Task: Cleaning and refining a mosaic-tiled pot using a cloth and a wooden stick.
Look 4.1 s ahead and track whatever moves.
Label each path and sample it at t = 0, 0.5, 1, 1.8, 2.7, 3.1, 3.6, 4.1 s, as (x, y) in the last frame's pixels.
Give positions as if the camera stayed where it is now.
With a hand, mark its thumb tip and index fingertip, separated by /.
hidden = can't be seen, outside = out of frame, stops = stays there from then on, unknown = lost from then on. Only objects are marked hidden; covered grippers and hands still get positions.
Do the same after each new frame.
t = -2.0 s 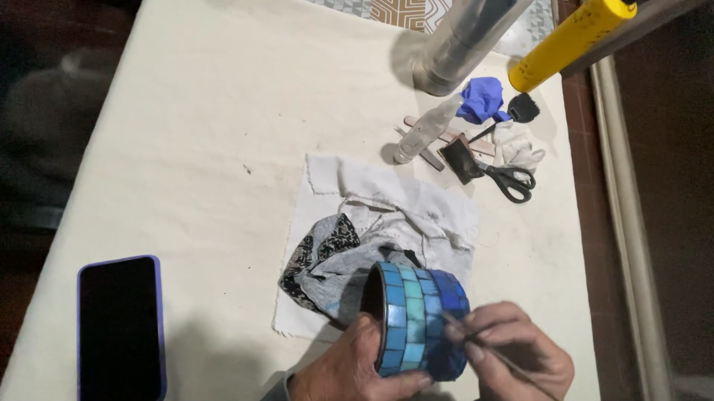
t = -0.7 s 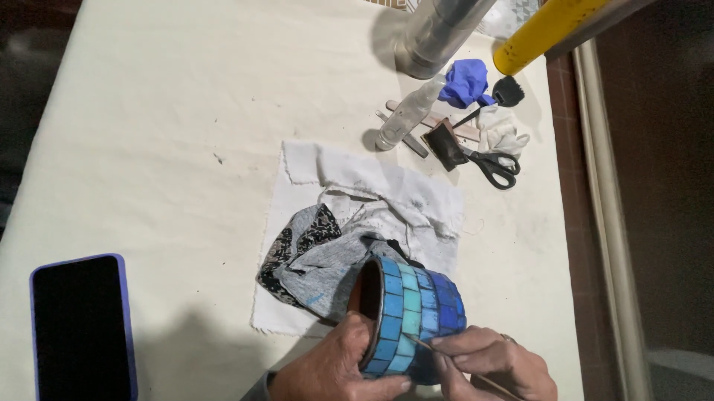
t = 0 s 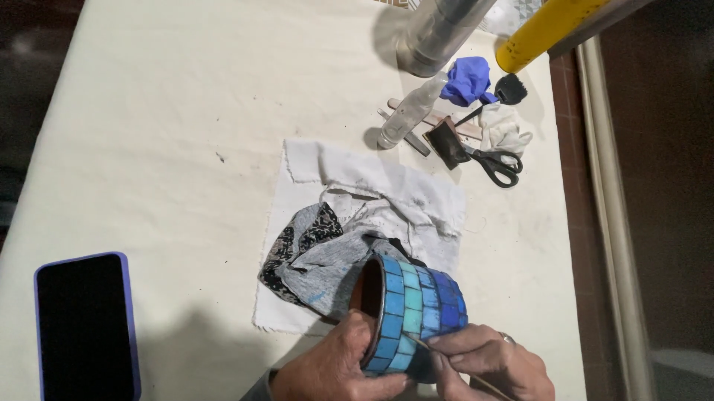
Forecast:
thin wooden stick: (474, 376) (411, 358) (402, 361) (494, 366) (478, 373) (481, 373) (493, 376) (518, 368)
left hand: (402, 384)/(392, 378) (397, 380)/(400, 362) (399, 380)/(393, 368) (399, 381)/(408, 370) (412, 381)/(406, 358) (417, 387)/(416, 364) (412, 385)/(411, 362) (410, 387)/(413, 351)
right hand: (439, 361)/(465, 376) (414, 368)/(445, 376) (418, 368)/(449, 380) (483, 367)/(501, 369) (436, 356)/(460, 372) (444, 354)/(466, 371) (448, 357)/(470, 379) (470, 338)/(485, 349)

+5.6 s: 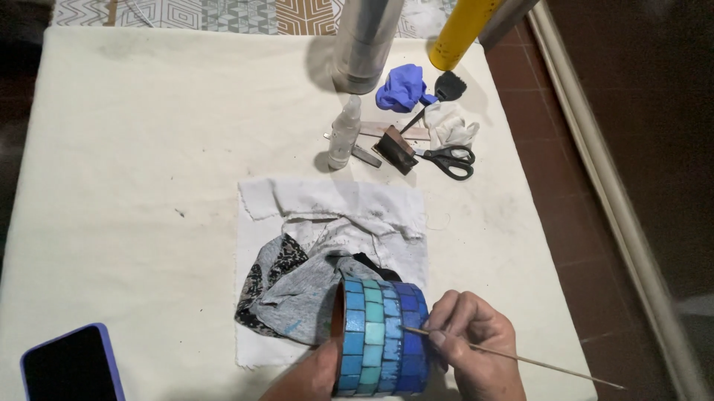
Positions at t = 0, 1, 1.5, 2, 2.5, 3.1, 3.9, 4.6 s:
blue mosaic-tiled pot: (380, 336) (381, 307) (381, 304) (379, 311) (389, 336) (352, 301) (335, 210) (321, 188)
thin wooden stick: (513, 358) (397, 345) (401, 337) (475, 318) (457, 290) (520, 316) stops
small clear spray bottle: (345, 134) (345, 134) (345, 134) (345, 134) (345, 134) (434, 159) (401, 182) hidden
left hand: (378, 400)/(382, 319) (389, 364)/(384, 342) (389, 364)/(388, 343) (389, 373)/(386, 340) (380, 368)/(364, 318) (315, 304)/(346, 251) (272, 135)/(351, 142) (282, 164)/(307, 155)
right hand: (433, 330)/(454, 339) (394, 362)/(419, 362) (401, 352)/(415, 353) (463, 327)/(484, 324) (438, 315)/(456, 300) (415, 168)/(457, 112) (394, 223)/(386, 141) (405, 210)/(394, 143)

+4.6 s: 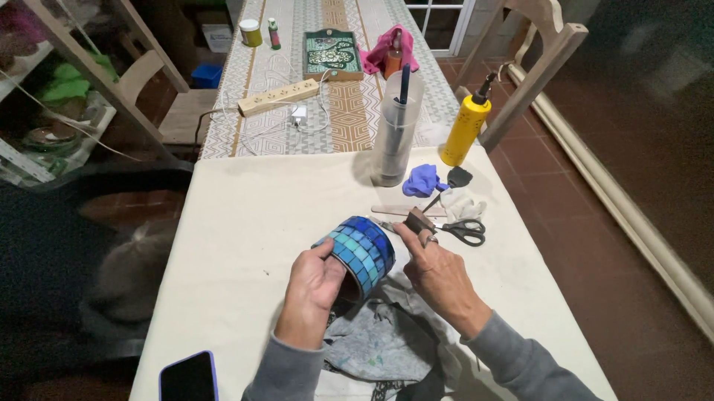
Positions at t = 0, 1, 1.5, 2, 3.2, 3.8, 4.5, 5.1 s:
blue mosaic-tiled pot: (356, 256) (374, 263) (376, 272) (379, 274) (362, 263) (353, 252) (351, 255) (323, 271)
small clear spray bottle: hidden hidden hidden hidden (423, 260) (422, 264) (431, 244) (423, 218)
left hand: (331, 241)/(346, 235) (358, 298)/(363, 265) (357, 298)/(363, 267) (358, 292)/(364, 263) (326, 265)/(340, 257) (316, 274)/(324, 256) (311, 281)/(316, 265) (277, 282)/(296, 260)
right hand: (413, 269)/(398, 223) (419, 233)/(392, 198) (418, 245)/(389, 209) (417, 257)/(385, 222) (411, 271)/(412, 228) (414, 285)/(414, 240) (417, 262)/(433, 216) (408, 237)/(425, 189)

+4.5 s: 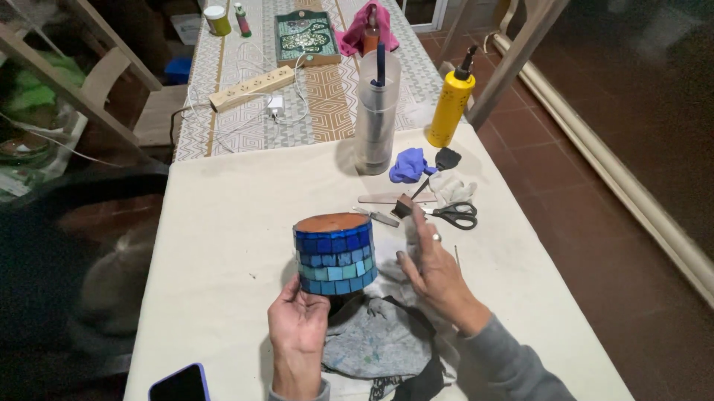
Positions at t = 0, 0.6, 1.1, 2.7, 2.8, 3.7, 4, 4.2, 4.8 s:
blue mosaic-tiled pot: (335, 255) (301, 281) (301, 292) (328, 311) (331, 315) (333, 313) (338, 322) (340, 323) (334, 342)
small clear spray bottle: (412, 242) (404, 212) (405, 219) (394, 218) stops
gray cloth with black patterned patches: (377, 341) (377, 341) (377, 341) hidden hidden (403, 301) (389, 287) (404, 292) (375, 273)
left hand: (295, 287)/(300, 270) (250, 299)/(270, 273) (312, 327)/(303, 300) (355, 349)/(350, 344) (360, 358)/(354, 346) (355, 355)/(351, 335) (373, 371)/(369, 358) (371, 369)/(368, 351) (381, 397)/(377, 374)
right hand: (402, 258)/(415, 209) (393, 231)/(405, 179) (391, 234)/(400, 183) unknown

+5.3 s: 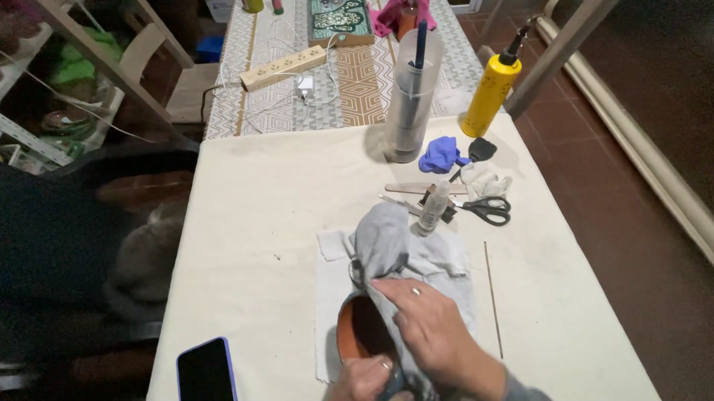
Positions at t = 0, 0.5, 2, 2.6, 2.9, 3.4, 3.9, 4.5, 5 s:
blue mosaic-tiled pot: (368, 338) (351, 327) (342, 315) (350, 331) (375, 345) (375, 345) (403, 345) (380, 345) (360, 325)
gray cloth with black patterned patches: (388, 256) (381, 277) (395, 305) (375, 292) (381, 285) (404, 318) (357, 320) (383, 313) (382, 258)
left hand: (399, 386)/(395, 381) (388, 376)/(391, 359) (375, 380)/(374, 362) (392, 376)/(386, 373) (401, 394)/(391, 385) (397, 400)/(392, 384) (381, 398)/(388, 374) (378, 371)/(388, 333) (381, 371)/(384, 333)
right hand: (399, 314)/(378, 290) (376, 359)/(372, 303) (385, 364)/(376, 339) (378, 354)/(372, 307) (390, 302)/(395, 311) (395, 296)/(371, 292) (408, 331)/(398, 322) (397, 326)/(381, 319) (383, 318)/(377, 294)

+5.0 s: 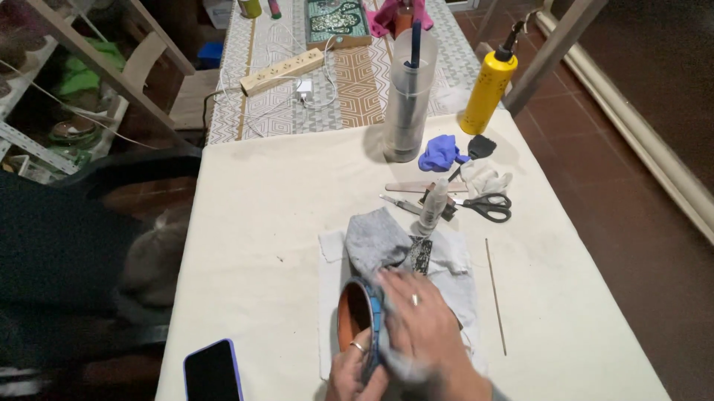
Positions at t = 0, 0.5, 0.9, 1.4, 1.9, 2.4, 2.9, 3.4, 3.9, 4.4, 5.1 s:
blue mosaic-tiled pot: (361, 321) (365, 321) (358, 337) (353, 331) (348, 331) (397, 337) (395, 335) (364, 335) (365, 334) (359, 338) (342, 319)
gray cloth with black patterned patches: (382, 254) (369, 264) (364, 287) (366, 282) (362, 280) (369, 280) (404, 280) (394, 283) (395, 289) (378, 292) (392, 298)
left hand: (384, 367)/(386, 328) (385, 370)/(390, 331) (387, 382)/(388, 357) (381, 379)/(383, 346) (382, 373)/(382, 336) (368, 388)/(376, 351) (380, 374)/(383, 336) (390, 385)/(385, 342) (390, 386)/(387, 346) (389, 379)/(388, 352) (375, 377)/(372, 331)
right hand: (384, 314)/(378, 290) (387, 286)/(366, 273) (380, 325)/(369, 274) (379, 324)/(372, 281) (373, 327)/(366, 281) (406, 286)/(395, 282) (415, 275)/(411, 298) (410, 341)/(391, 308) (406, 348)/(390, 309) (377, 338)/(381, 281) (374, 367)/(373, 336)

